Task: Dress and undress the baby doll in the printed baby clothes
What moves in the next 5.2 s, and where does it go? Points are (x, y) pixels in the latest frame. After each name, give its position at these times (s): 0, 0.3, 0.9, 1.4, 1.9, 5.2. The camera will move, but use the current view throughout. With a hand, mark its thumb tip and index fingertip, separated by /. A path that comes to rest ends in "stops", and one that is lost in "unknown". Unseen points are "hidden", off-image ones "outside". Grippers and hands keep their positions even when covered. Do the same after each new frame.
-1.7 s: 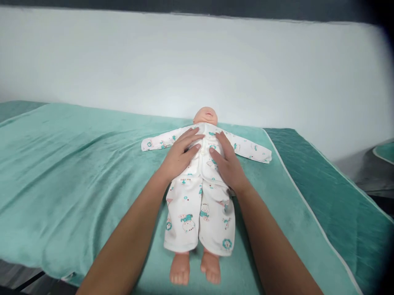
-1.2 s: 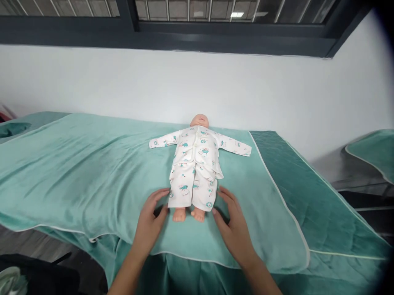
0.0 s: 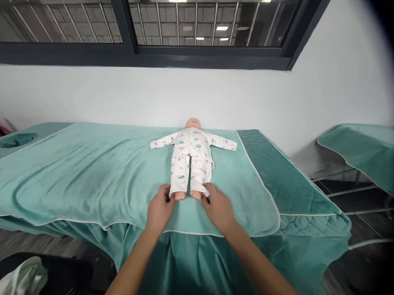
bundle of cream baby clothes: (26, 277) (26, 277) (26, 277) hidden hidden outside
left hand: (175, 194)/(172, 190) (171, 195)/(169, 198) (166, 166)/(166, 163) (179, 144)/(181, 145) (173, 141)/(178, 142) (56, 248)/(35, 244)
right hand: (206, 196)/(203, 187) (205, 198)/(202, 199) (217, 156)/(218, 156) (208, 144)/(207, 145) (216, 141)/(213, 141) (235, 177)/(235, 170)

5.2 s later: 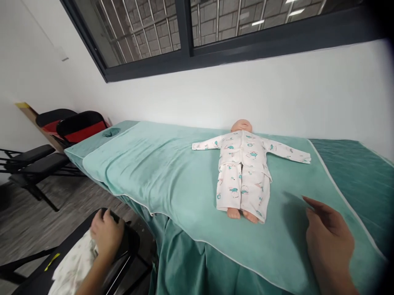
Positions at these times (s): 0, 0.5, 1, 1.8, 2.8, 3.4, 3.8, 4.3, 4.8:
bundle of cream baby clothes: (74, 266) (125, 250) (191, 229) (327, 198) (310, 166) stops
right hand: (309, 211)/(309, 198) (308, 209)/(311, 200) (242, 238)/(251, 200) (321, 188)/(332, 178) (245, 134)/(244, 129) (244, 134)/(242, 129) (244, 134)/(242, 130) (244, 133)/(244, 128) (245, 133)/(246, 126)

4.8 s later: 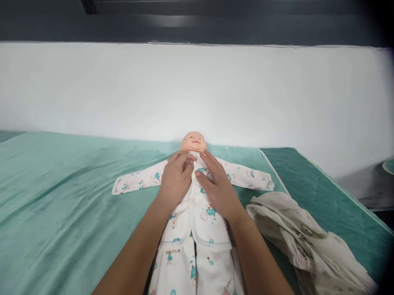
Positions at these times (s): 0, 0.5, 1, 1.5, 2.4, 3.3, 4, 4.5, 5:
right hand: (198, 171)/(198, 154) (197, 173)/(193, 164) (195, 173)/(190, 167) (201, 160)/(195, 156) (196, 158)/(196, 157) (197, 161)/(199, 162) (200, 155)/(198, 160) stops

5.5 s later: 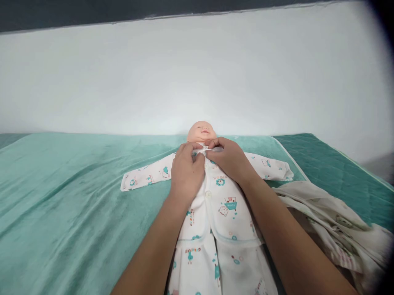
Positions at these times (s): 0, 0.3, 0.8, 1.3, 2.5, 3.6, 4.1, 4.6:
white printed baby shirt: (212, 191) (212, 191) (209, 192) (204, 195) (213, 197) (209, 200) (209, 201) (238, 180)
left hand: (198, 155)/(205, 149) (199, 154)/(207, 151) (207, 154)/(210, 165) (205, 168)/(213, 169) (216, 178)/(214, 182) (209, 199)/(212, 198) (210, 197)/(211, 196) (197, 184)/(188, 192)
right hand: (209, 154)/(209, 150) (211, 151)/(211, 148) (218, 145)/(221, 142) (208, 160)/(207, 162) (228, 166)/(229, 166) (213, 199)/(214, 198) (212, 202)/(212, 199) (255, 159)/(250, 157)

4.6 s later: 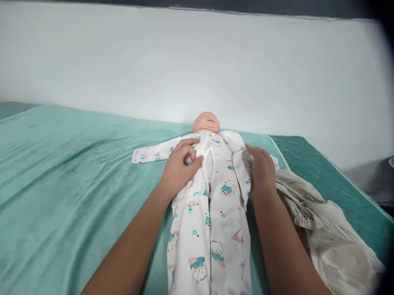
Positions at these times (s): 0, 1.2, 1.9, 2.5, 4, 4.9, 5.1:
white printed baby shirt: (233, 160) (185, 167) (178, 150) (169, 162) (179, 177) (173, 180) (171, 179)
left hand: (200, 158)/(192, 163) (182, 148)/(180, 153) (184, 143)/(181, 137) (164, 144)/(171, 140) (164, 144)/(171, 139) (171, 145)/(173, 144) (173, 146)/(177, 138)
right hand: (249, 145)/(245, 145) (235, 154)/(231, 144) (232, 145)/(230, 142) (242, 144)/(238, 141) (192, 138)/(194, 136) (232, 141)/(231, 137) (236, 152)/(237, 143)

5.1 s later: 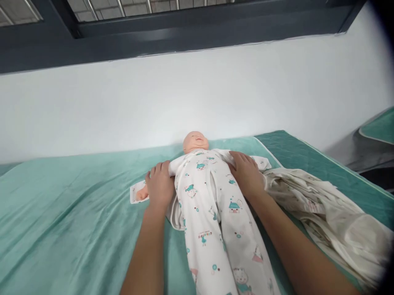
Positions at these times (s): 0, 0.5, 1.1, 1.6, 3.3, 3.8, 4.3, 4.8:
white printed baby shirt: (176, 210) (241, 176) (244, 181) (245, 183) (161, 198) stops
white printed baby pants: (222, 221) (222, 221) (222, 221) (222, 221) (220, 232) (226, 255) (225, 242) (222, 242)
left hand: (170, 175)/(172, 165) (212, 159)/(217, 157) (233, 167)/(234, 160) (237, 163)/(236, 160) (190, 168)/(189, 162) (193, 175)/(190, 189) (180, 206)/(182, 207) (183, 216)/(183, 210)
right hand: (231, 165)/(229, 155) (242, 159)/(239, 155) (244, 157)/(242, 156) (245, 156)/(245, 155) (209, 173)/(211, 160) (209, 179)/(217, 184) (237, 188)/(233, 188) (210, 200)/(209, 185)

